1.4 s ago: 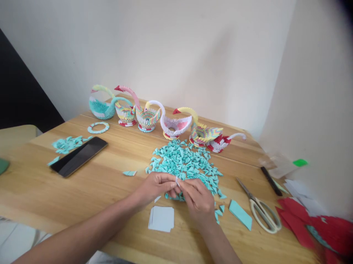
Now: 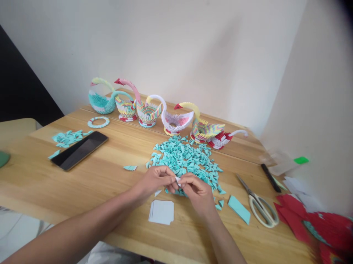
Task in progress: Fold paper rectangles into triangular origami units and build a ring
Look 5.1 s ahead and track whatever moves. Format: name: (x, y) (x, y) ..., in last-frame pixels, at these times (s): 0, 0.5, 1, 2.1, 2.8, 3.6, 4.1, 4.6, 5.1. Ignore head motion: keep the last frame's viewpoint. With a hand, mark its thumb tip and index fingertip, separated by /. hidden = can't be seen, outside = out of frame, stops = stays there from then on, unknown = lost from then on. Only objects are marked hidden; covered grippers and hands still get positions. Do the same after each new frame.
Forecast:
small white folded paper unit: (178, 180) (179, 180) (180, 178) (178, 177) (178, 180) (151, 190) (150, 194) stops
left hand: (179, 178)/(175, 181) (179, 179)/(177, 182) (181, 181)/(179, 180) (179, 179)/(180, 179) (176, 179)/(175, 184) (148, 187)/(146, 192) (147, 191)/(147, 195) (146, 190)/(145, 195) (148, 193)/(152, 191)
right hand: (182, 183)/(178, 183) (181, 180)/(182, 178) (185, 182)/(183, 172) (182, 179)/(178, 174) (182, 181)/(179, 184) unknown

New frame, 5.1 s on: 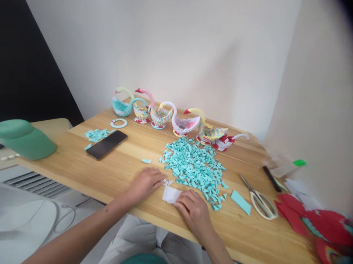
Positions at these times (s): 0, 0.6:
left hand: (164, 180)/(166, 180) (163, 182)/(160, 184)

